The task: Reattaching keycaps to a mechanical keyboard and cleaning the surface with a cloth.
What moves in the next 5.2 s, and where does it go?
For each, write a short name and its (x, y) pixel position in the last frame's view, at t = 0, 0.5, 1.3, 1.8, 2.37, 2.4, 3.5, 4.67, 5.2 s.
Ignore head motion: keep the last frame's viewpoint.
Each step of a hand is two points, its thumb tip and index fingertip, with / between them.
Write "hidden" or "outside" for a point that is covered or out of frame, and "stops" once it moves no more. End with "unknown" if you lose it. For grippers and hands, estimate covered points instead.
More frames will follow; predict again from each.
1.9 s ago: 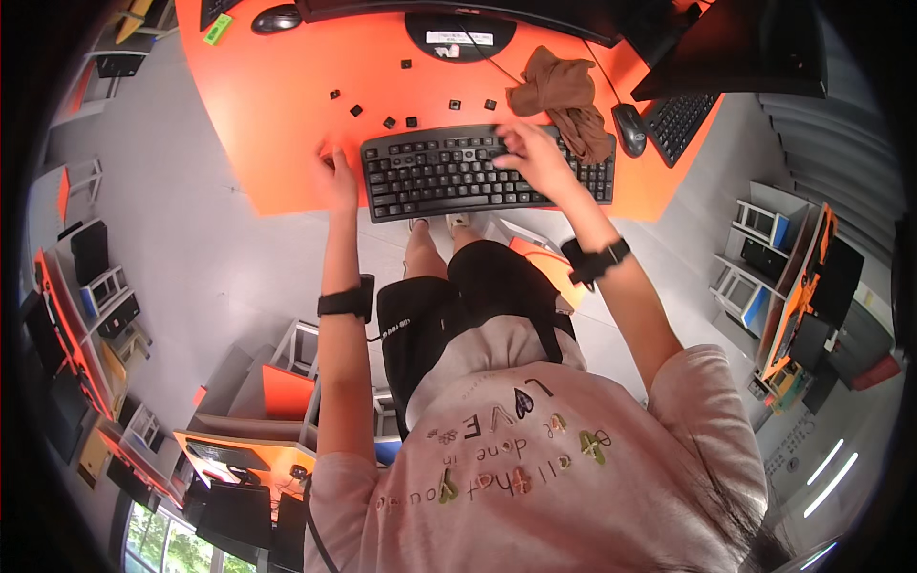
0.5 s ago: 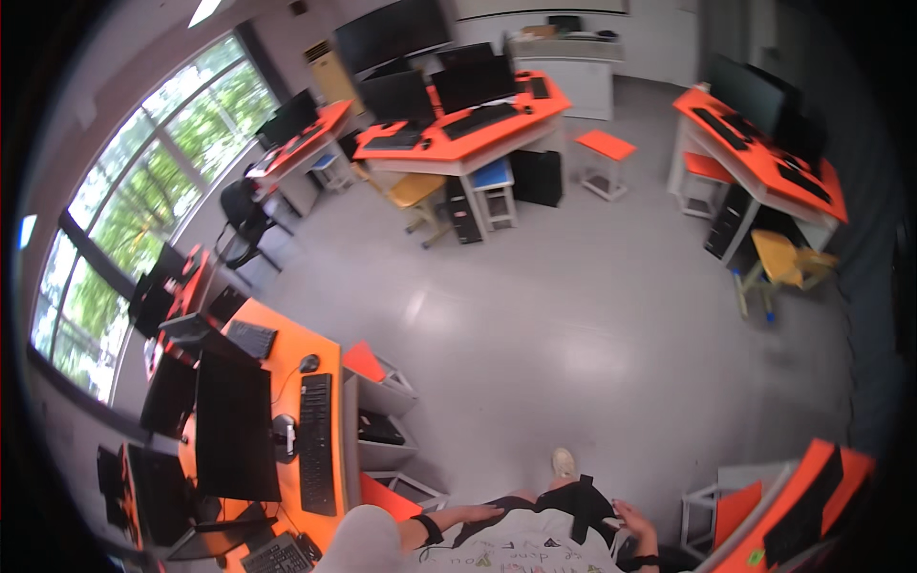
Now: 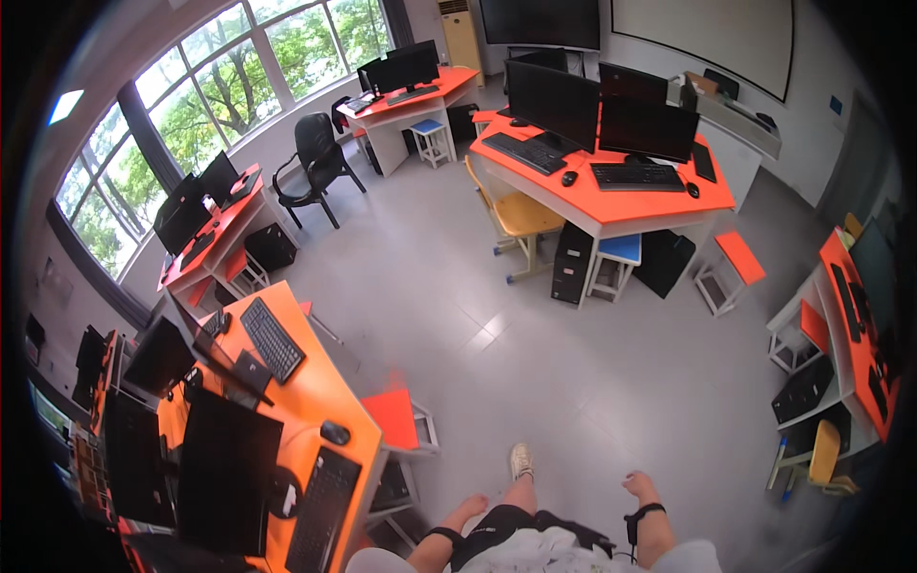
left hand: (488, 494)/(486, 498) (439, 333)/(440, 336) (402, 173)/(403, 177) (448, 110)/(449, 113) (505, 70)/(505, 71) (508, 68)/(509, 69) (542, 68)/(540, 69) (563, 48)/(567, 47) (577, 38)/(578, 35)
right hand: (617, 474)/(622, 468) (476, 277)/(471, 264) (418, 140)/(421, 139) (459, 102)/(464, 99) (513, 68)/(517, 67) (519, 66)/(522, 65) (562, 75)/(561, 76) (564, 50)/(570, 47) (576, 39)/(577, 38)

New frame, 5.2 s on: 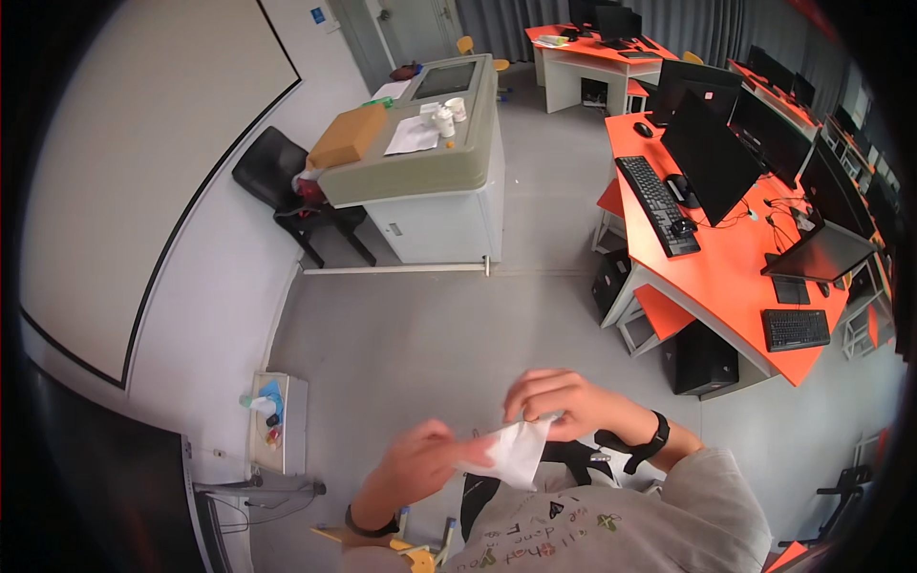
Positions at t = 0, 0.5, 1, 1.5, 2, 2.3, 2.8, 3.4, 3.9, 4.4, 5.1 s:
white tissue: (513, 451) hidden hidden hidden hidden hidden hidden hidden hidden (517, 85) (531, 19)
left hand: (457, 454)/(487, 435) (456, 168)/(479, 167) (402, 174)/(401, 172) (551, 196)/(551, 187) (549, 216)/(550, 210) (555, 229)/(554, 226) (552, 229)/(550, 227) (569, 248)/(567, 247) (567, 231)/(567, 230) (504, 102)/(498, 96) (519, 60)/(515, 50)
right hand: (528, 433)/(525, 423) (668, 189)/(633, 185) (612, 64)/(507, 45) (569, 43)/(530, 46) (582, 68)/(548, 71) (589, 68)/(553, 71) (584, 70)/(552, 72) (621, 73)/(591, 70) (594, 62)/(570, 57) (512, 69)/(515, 60) (527, 18)/(531, 22)

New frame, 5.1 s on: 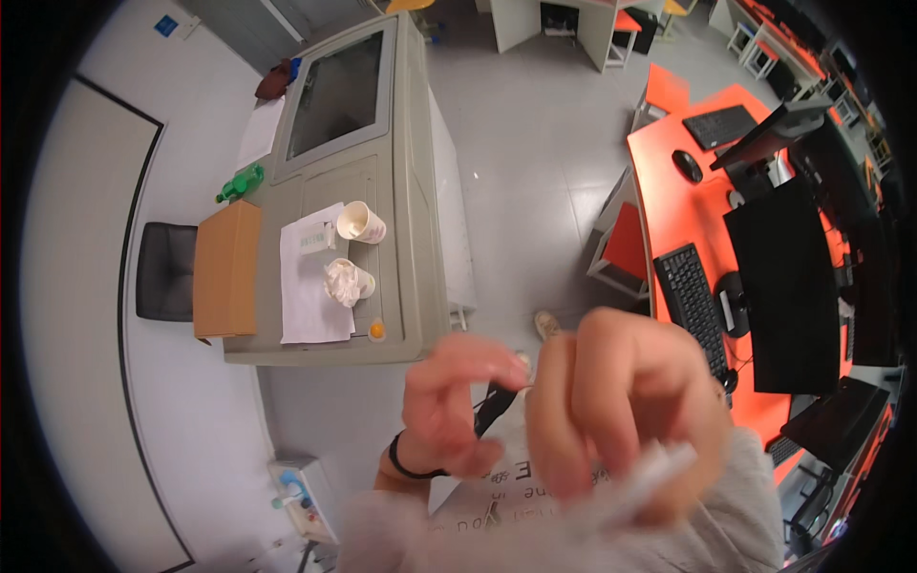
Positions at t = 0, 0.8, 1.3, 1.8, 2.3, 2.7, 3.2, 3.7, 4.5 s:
white tissue: (630, 487) hidden hidden hidden (340, 169) hidden hidden hidden hidden
left hand: (514, 434)/(485, 361) (497, 331)/(495, 325) (492, 318)/(488, 315) (478, 310)/(474, 307) (482, 301)/(480, 299) (485, 275)/(486, 271) (476, 201)/(476, 202) (486, 92)/(490, 94) (614, 17)/(616, 20)
right hand: (607, 538)/(617, 442) (825, 176)/(664, 124) (697, 15)/outside outside/(364, 17) (343, 172)/(331, 161) (360, 251)/(353, 253) (454, 73)/(444, 67) (564, 40)/(559, 36) (678, 19)/(679, 22)

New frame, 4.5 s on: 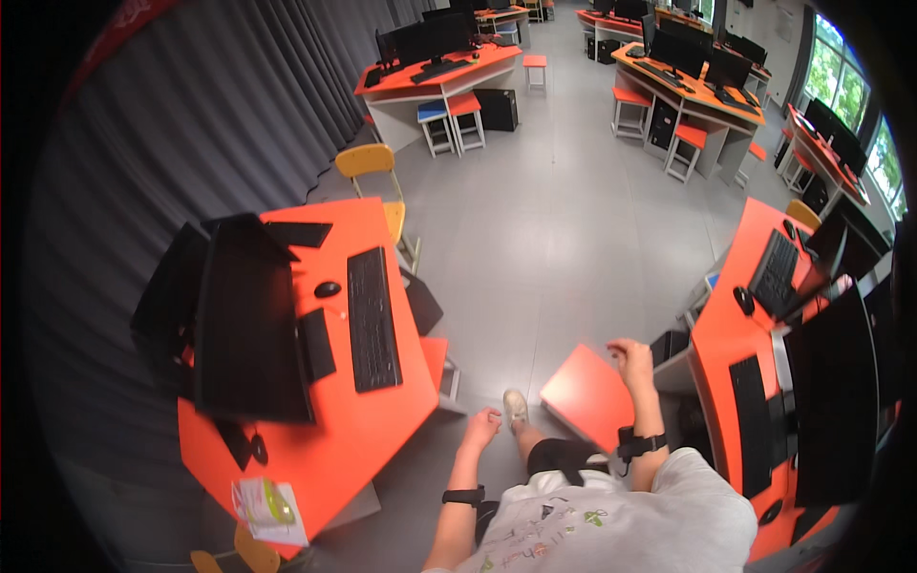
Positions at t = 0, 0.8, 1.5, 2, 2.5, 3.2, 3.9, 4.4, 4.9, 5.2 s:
black keycap: hidden hidden hidden hidden hidden (490, 67) (502, 54) (510, 45) (504, 48) (503, 50)
left hand: (495, 417)/(497, 412) (493, 229)/(491, 233) (520, 141)/(519, 144) (523, 99)/(523, 101) (518, 66)/(516, 66) (491, 65)/(486, 66) (504, 45)/(505, 47) (509, 47)/(510, 49) (506, 52)/(506, 54) (512, 56)/(511, 57)
right hand: (606, 346)/(609, 345) (583, 205)/(583, 203) (613, 128)/(614, 125) (579, 77)/(578, 76) (605, 72)/(606, 72) (545, 41)/(543, 42) (510, 38)/(508, 38) (510, 42)/(507, 43) (505, 47)/(502, 48) (504, 50)/(502, 50)

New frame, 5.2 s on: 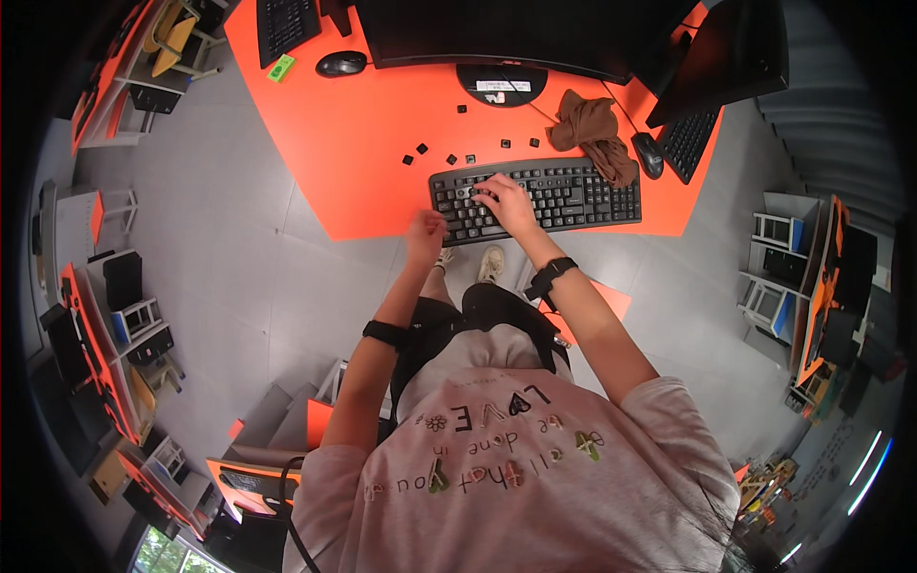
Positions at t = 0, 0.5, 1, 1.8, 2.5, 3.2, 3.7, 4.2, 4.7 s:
left hand: (441, 218)/(438, 213) (461, 200)/(455, 197) (456, 192)/(448, 193) (467, 189)/(452, 196) (468, 190)/(452, 197) (453, 189)/(446, 201) (468, 189)/(444, 202) (466, 188)/(445, 202) (415, 167)/(400, 154)
right hand: (476, 193)/(478, 185) (474, 194)/(477, 185) (476, 194)/(479, 186) (475, 193)/(475, 184) (476, 194)/(475, 187) (477, 192)/(477, 185) (474, 192)/(476, 184) (475, 195)/(474, 185) (535, 213)/(529, 200)

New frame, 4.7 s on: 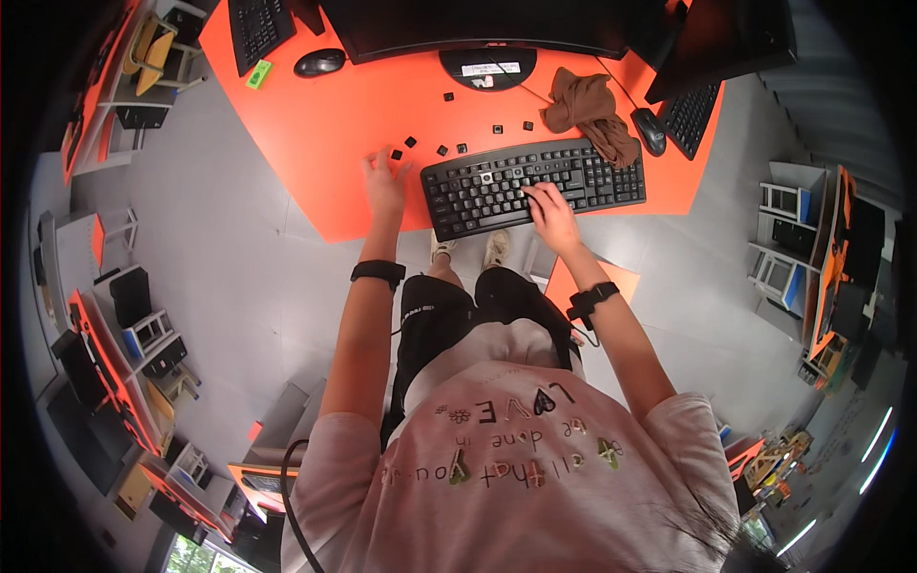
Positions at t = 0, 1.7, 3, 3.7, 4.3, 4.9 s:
black keycap: (396, 155) (430, 189) (426, 186) (433, 188) (432, 191) hidden
left hand: (405, 159)/(389, 147) (442, 187)/(423, 181) (427, 182)/(421, 181) (449, 182)/(428, 180) (446, 181)/(418, 184) (440, 191)/(419, 186)
right hand: (533, 198)/(526, 185) (457, 185)/(452, 167) (457, 184)/(457, 170) (463, 185)/(458, 174) (464, 203)/(451, 177) (509, 134)/(510, 121)

